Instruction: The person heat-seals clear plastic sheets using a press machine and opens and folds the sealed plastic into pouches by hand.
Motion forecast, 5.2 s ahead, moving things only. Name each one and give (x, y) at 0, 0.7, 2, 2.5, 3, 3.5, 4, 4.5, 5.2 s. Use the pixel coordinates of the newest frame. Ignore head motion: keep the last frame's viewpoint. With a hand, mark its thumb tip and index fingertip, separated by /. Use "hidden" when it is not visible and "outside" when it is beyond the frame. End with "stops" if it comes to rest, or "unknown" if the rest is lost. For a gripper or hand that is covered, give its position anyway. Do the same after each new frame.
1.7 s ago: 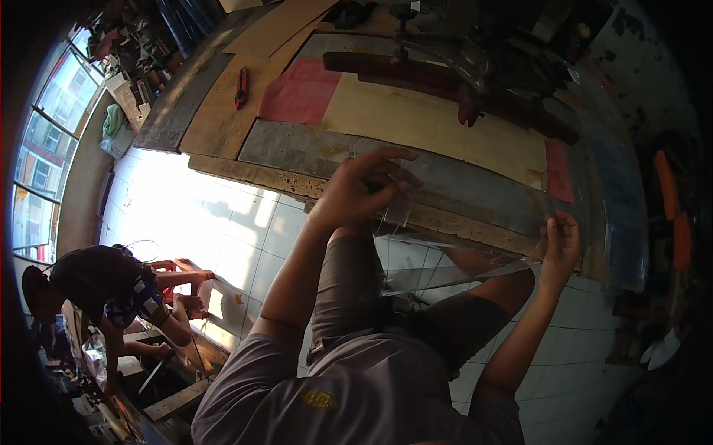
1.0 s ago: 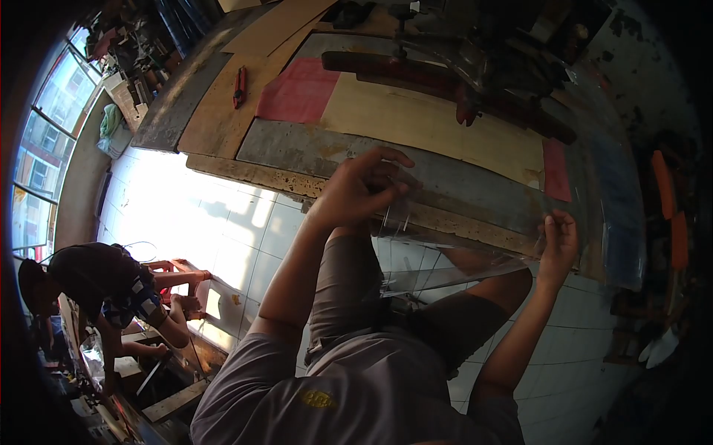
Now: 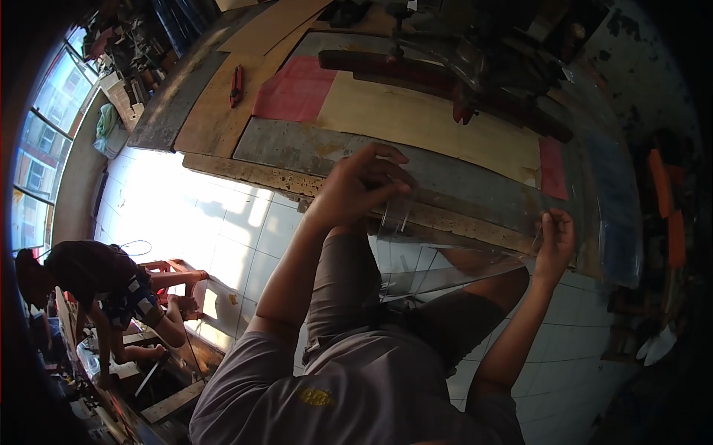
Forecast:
left hand: (399, 188)/(400, 171) (400, 184)/(403, 164) (400, 182)/(398, 172) (393, 188)/(387, 182) (390, 189)/(385, 184) (390, 185)/(388, 177) (418, 191)/(415, 182) (418, 177)/(426, 168) (414, 168)/(422, 161)

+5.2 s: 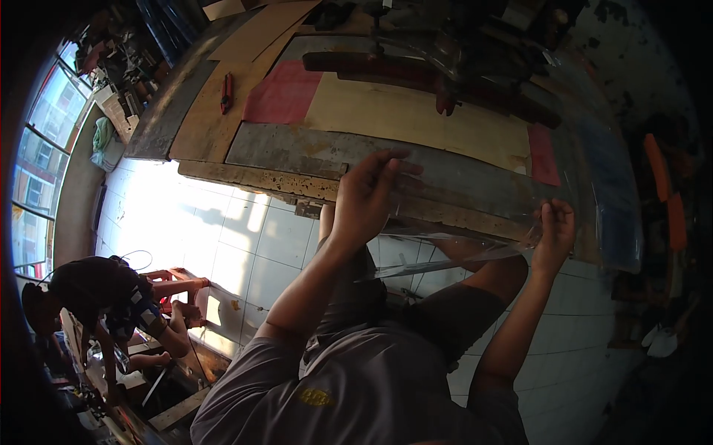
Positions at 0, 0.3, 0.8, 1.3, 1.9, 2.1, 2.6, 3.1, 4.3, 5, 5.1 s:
clear plastic pouch: (457, 225) (454, 228) (435, 222) (426, 195) (434, 187) (435, 184) (440, 180) (437, 177) (428, 175) stops
left hand: (397, 161)/(406, 153) (389, 155)/(399, 147) (369, 126)/(364, 115) (367, 112)/(371, 101) (375, 123)/(380, 110) (379, 121)/(381, 108) (381, 115)/(383, 101) (379, 116)/(384, 100) (382, 116)/(379, 97) stops
right hand: (547, 206)/(551, 200) (542, 207)/(548, 202) (527, 160)/(533, 158) (503, 137)/(505, 131) (504, 140)/(504, 134) (504, 146)/(504, 134) (507, 137)/(505, 124) stops

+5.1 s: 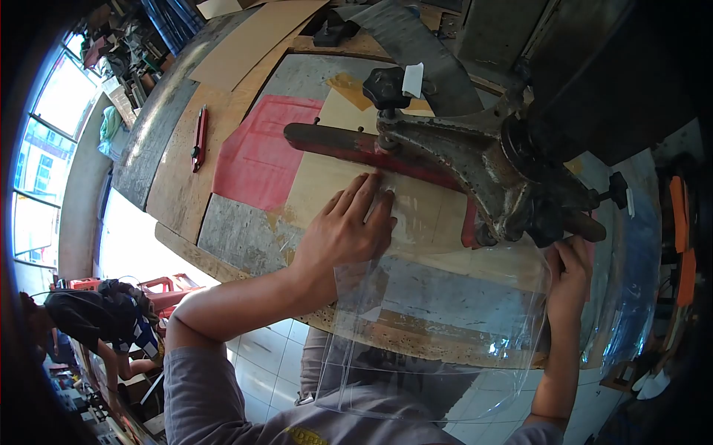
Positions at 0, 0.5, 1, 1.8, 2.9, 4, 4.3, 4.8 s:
clear plastic pouch: (439, 308) (447, 307) (444, 307) (450, 295) (450, 311) stops
left hand: (385, 222)/(386, 194) (385, 219)/(389, 193) (386, 220)/(390, 194) (384, 225)/(383, 200) (320, 296)/(326, 283) stops
right hand: (552, 246)/(553, 227) (549, 247)/(551, 230) (549, 246)/(551, 229) (550, 253)/(552, 245) (561, 338)/(565, 328) stops

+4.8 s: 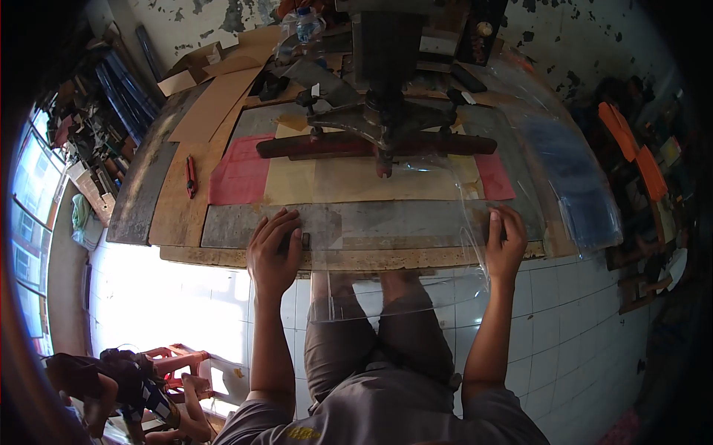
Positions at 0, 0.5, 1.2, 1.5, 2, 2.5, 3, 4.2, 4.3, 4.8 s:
clear plastic pouch: (397, 236) (397, 236) (397, 236) (397, 236) (394, 227) (391, 241) (420, 256) (411, 255) stops
left hand: (295, 232)/(298, 224) (295, 231)/(297, 224) (295, 231)/(297, 224) (294, 231)/(295, 224) (295, 235)/(293, 225) (291, 230)/(289, 217) (341, 224)/(337, 204) (333, 221)/(315, 187) (332, 220)/(315, 187) (341, 222)/(323, 188)

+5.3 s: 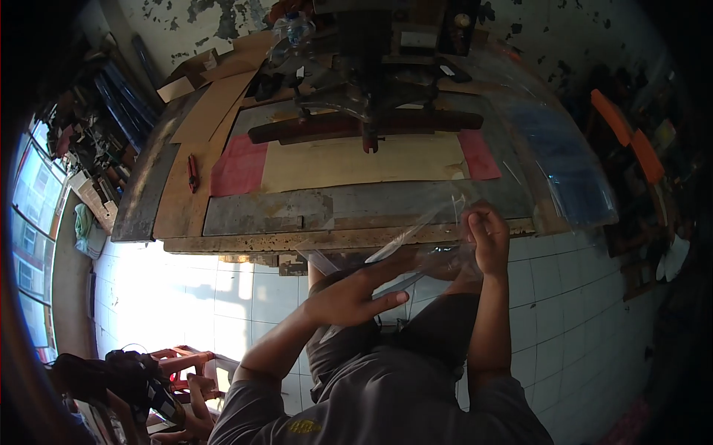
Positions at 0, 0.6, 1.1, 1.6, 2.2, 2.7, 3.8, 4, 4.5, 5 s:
clear plastic pouch: (405, 243) (385, 279) (380, 280) (392, 288) (396, 288) (396, 297) (400, 304) stops
left hand: (407, 301)/(415, 264) (374, 278)/(415, 252) (405, 311)/(389, 228) (391, 298)/(397, 285) (425, 280)/(422, 273) (420, 280)/(419, 264) (419, 277)/(412, 264) (410, 270)/(409, 261) (401, 266)/(407, 255) (407, 280)/(403, 272)
right hand: (471, 215)/(464, 217) (451, 258)/(455, 255) (455, 256)/(455, 248) (448, 274)/(443, 278) (447, 279)/(460, 247) (425, 286)/(439, 261) (452, 257)/(452, 259) (457, 250)/(455, 252) (459, 263)/(453, 255) (445, 265)/(451, 262)

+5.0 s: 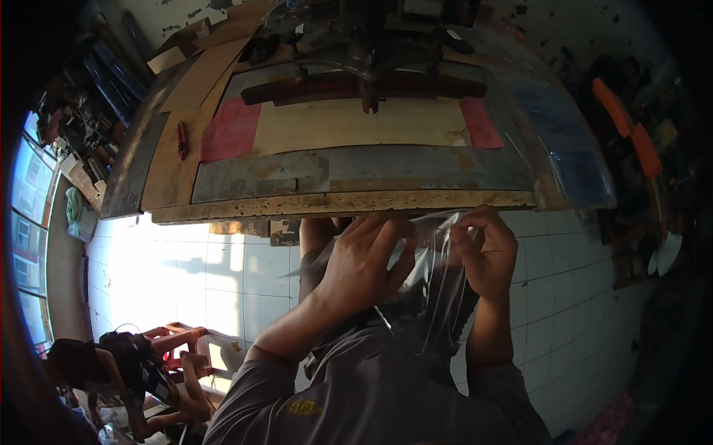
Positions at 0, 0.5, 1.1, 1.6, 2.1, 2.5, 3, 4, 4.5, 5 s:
clear plastic pouch: (401, 274) (414, 277) (415, 273) (404, 271) (402, 263) (400, 266) (403, 262) (420, 221) (425, 213) (422, 219)
left hand: (410, 245)/(407, 235) (437, 256)/(428, 244) (430, 246)/(438, 243) (430, 246)/(429, 233) (427, 240)/(419, 230) (426, 239)/(420, 229) (423, 240)/(420, 215) (357, 157)/(350, 151) (355, 161)/(354, 140) (352, 161)/(353, 145)
right hand: (450, 230)/(457, 227) (439, 251)/(453, 243) (434, 260)/(449, 236) (429, 257)/(442, 229) (431, 245)/(441, 233) (427, 244)/(439, 229) (448, 231)/(453, 225) (503, 154)/(495, 155) (500, 158)/(495, 158) (502, 160)/(497, 159)

